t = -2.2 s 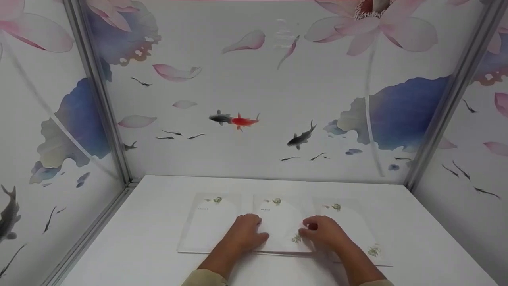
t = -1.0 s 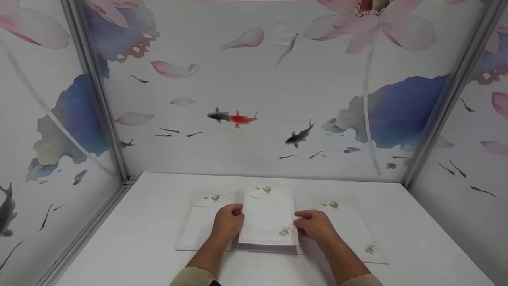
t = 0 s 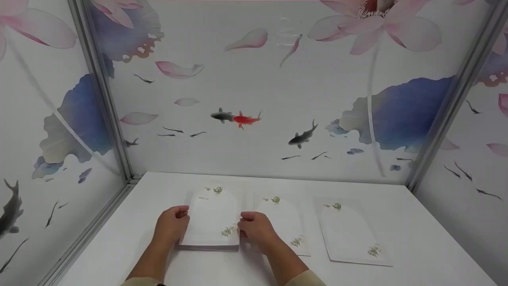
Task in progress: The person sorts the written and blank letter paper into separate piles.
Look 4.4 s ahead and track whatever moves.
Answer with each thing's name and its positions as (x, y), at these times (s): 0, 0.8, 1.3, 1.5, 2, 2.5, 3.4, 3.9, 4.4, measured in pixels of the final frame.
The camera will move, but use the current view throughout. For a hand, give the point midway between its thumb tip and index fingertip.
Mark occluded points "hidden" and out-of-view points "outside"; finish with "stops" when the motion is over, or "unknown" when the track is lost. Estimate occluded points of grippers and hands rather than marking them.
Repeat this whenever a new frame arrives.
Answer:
left hand: (193, 212) (202, 206) (247, 204) (259, 204) (274, 219) (277, 234) (273, 230) (271, 226) (259, 216)
right hand: (243, 218) (248, 219) (289, 212) (302, 211) (299, 222) (296, 236) (298, 233) (299, 229) (309, 223)

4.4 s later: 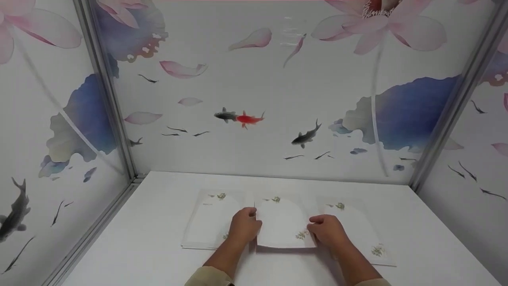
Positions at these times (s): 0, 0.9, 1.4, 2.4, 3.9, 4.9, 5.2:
blank letter paper: (284, 222) (311, 215) (355, 221) (354, 232) stops
left hand: (263, 215) (288, 214) (331, 229) (338, 241) (268, 207) (278, 234) (278, 232)
right hand: (313, 223) (340, 217) (386, 227) (383, 241) (307, 209) (298, 238) (299, 235)

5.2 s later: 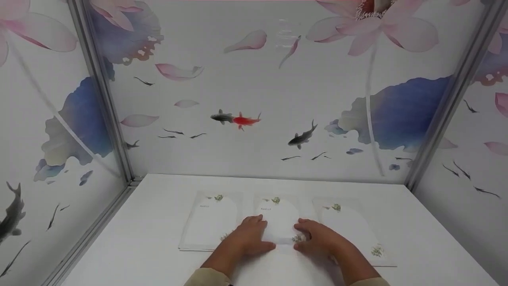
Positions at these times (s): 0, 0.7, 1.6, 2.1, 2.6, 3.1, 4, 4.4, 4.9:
written letter paper: (280, 223) (280, 221) (282, 221) (278, 217) (250, 213) (220, 217) (217, 222) stops
left hand: (275, 233) (275, 230) (260, 218) (257, 213) (229, 208) (200, 211) (202, 208) (230, 205) (263, 210)
right hand: (297, 235) (300, 234) (311, 225) (307, 223) (278, 216) (249, 221) (248, 222) (269, 214) (297, 213)

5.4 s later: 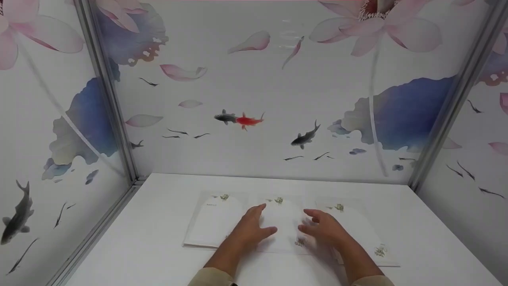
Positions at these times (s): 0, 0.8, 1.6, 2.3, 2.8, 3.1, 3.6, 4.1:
blank letter paper: (284, 224) (285, 224) (285, 222) (286, 225) (298, 221) (320, 224) (350, 230) (358, 233)
left hand: (275, 216) (280, 234) (278, 227) (265, 220) (276, 217) (297, 221) (326, 229) (334, 237)
right hand: (304, 219) (298, 235) (299, 230) (313, 221) (327, 218) (348, 218) (377, 221) (386, 230)

